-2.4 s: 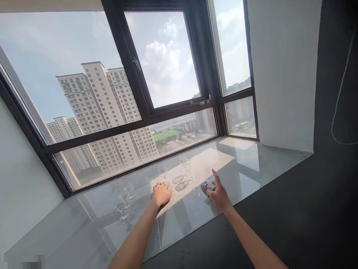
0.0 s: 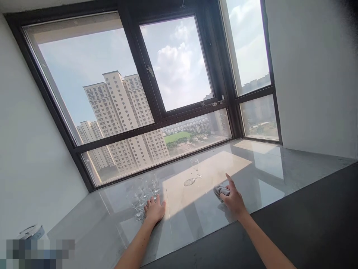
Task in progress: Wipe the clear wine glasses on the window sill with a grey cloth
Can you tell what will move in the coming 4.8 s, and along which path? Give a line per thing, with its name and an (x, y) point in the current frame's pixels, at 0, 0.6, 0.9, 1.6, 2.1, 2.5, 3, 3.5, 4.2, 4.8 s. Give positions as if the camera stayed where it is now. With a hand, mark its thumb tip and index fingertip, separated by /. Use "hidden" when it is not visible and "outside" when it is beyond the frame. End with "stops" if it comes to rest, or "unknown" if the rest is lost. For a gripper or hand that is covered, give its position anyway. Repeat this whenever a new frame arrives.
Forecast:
grey cloth: (222, 191) (221, 191) (221, 191) (221, 191) (220, 190) (212, 189) (203, 188) (197, 188) (194, 191) (194, 193)
clear wine glass: (195, 168) (196, 169) (195, 169) (147, 207) (148, 203) (167, 193) (180, 186) (181, 196) (180, 194) (184, 196)
left hand: (163, 201)/(158, 196) (205, 185)/(202, 179) (204, 183)/(203, 179) (160, 223)/(160, 213) (153, 207)/(149, 210) (165, 200)/(168, 202) (175, 192)/(178, 191) (175, 195)/(181, 196) (171, 195)/(176, 194) (180, 197)/(183, 199)

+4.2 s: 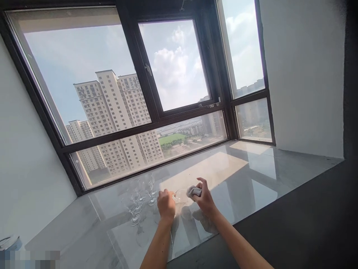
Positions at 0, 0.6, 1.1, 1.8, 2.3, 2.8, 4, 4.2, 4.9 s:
grey cloth: (194, 192) (194, 194) (200, 189) (201, 188) (201, 187) (201, 187) (200, 188) (200, 188) (194, 193)
clear wine glass: (151, 194) (151, 194) (151, 194) (151, 194) (151, 194) (151, 194) (149, 189) (151, 188) (184, 191)
clear wine glass: (180, 196) (185, 197) (189, 196) (176, 186) (174, 185) (181, 184) (191, 169) stops
left hand: (169, 197)/(174, 195) (179, 198)/(182, 200) (182, 197)/(183, 202) (179, 196)/(179, 194) (179, 196)/(176, 197) (189, 200)/(189, 196) (152, 193)/(143, 190) (153, 194)/(148, 190) (174, 196)/(181, 193)
right hand: (195, 195)/(196, 180) (197, 198)/(195, 184) (201, 190)/(204, 179) (203, 189)/(206, 179) (203, 189)/(207, 179) (203, 188)/(207, 178) (202, 189)/(204, 179) (202, 189)/(204, 179) (196, 195)/(194, 181)

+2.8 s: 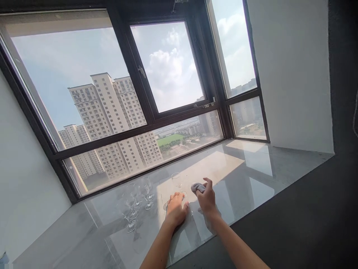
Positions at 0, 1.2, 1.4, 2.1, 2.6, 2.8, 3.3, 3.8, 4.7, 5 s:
grey cloth: (198, 188) (197, 189) (197, 190) (191, 195) (197, 191) (194, 192) (198, 189) stops
clear wine glass: (148, 199) (145, 193) (147, 192) (181, 193) (183, 193) (182, 195) (184, 196) (182, 184) (186, 178) (187, 175)
clear wine glass: (177, 186) (187, 169) stops
left hand: (186, 202)/(186, 198) (149, 197)/(140, 194) (150, 198)/(145, 194) (170, 198)/(178, 195) (174, 198)/(180, 197) (174, 199)/(178, 198) (178, 199)/(181, 200) (184, 197)/(187, 195) unknown
right hand: (199, 189)/(203, 179) (199, 190)/(201, 180) (198, 190)/(200, 180) (193, 197)/(190, 183) (198, 192)/(198, 181) (195, 194)/(194, 181) (198, 191)/(200, 180) (200, 188)/(203, 178) stops

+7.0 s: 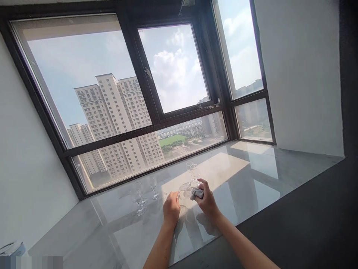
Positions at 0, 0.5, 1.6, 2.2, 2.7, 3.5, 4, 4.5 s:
grey cloth: (197, 194) (203, 186) (203, 188) (197, 194) (194, 198) (194, 196) (193, 198) (222, 185)
clear wine glass: (186, 197) (187, 192) hidden (195, 182) stops
clear wine glass: (139, 205) (139, 205) (139, 205) (134, 202) (168, 193) (183, 201) (184, 195) (172, 191)
left hand: (176, 199)/(181, 195) (184, 199)/(188, 198) unknown
right hand: (199, 196)/(197, 181) (205, 189)/(208, 178) (205, 191)/(206, 179) (200, 196)/(196, 184) (199, 201)/(192, 188) (198, 199)/(193, 185) (196, 200)/(193, 184) (223, 186)/(227, 175)

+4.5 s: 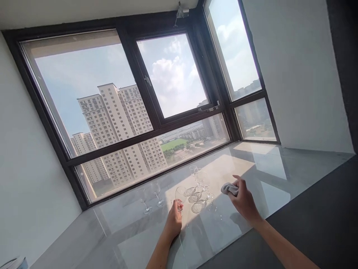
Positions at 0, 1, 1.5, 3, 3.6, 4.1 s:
grey cloth: (229, 189) (232, 189) (233, 189) (201, 203) (210, 192) (228, 185)
clear wine glass: (157, 194) (157, 194) (157, 196) (193, 204) (196, 197) (193, 193)
clear wine glass: (177, 197) (187, 182) stops
left hand: (181, 211)/(183, 206) (189, 191)/(187, 188) (157, 200)/(151, 196) (192, 206)/(197, 205) (193, 207)/(197, 204) (194, 207)/(196, 201)
right hand: (230, 190)/(233, 178) (233, 190)/(234, 178) (233, 191)/(235, 179) (209, 207)/(196, 193) (212, 194)/(209, 180) (227, 186)/(229, 177)

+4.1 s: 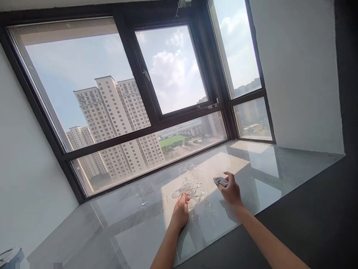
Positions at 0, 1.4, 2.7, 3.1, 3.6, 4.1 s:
grey cloth: (221, 182) (218, 183) (217, 183) (218, 183) (218, 183) (204, 200)
clear wine glass: (187, 189) (183, 183) (189, 184) stops
clear wine glass: (141, 197) (141, 197) (142, 193) (198, 196) (196, 193) (198, 198)
left hand: (188, 202)/(190, 197) (190, 191)/(189, 188) (146, 195)/(147, 192) (200, 202)/(205, 196) (193, 195)/(195, 191) (193, 199)/(198, 194)
right hand: (220, 182)/(223, 174) (219, 184)/(220, 175) (219, 184)/(219, 175) (219, 184)/(219, 175) (219, 183)/(220, 174) (210, 205)/(200, 192)

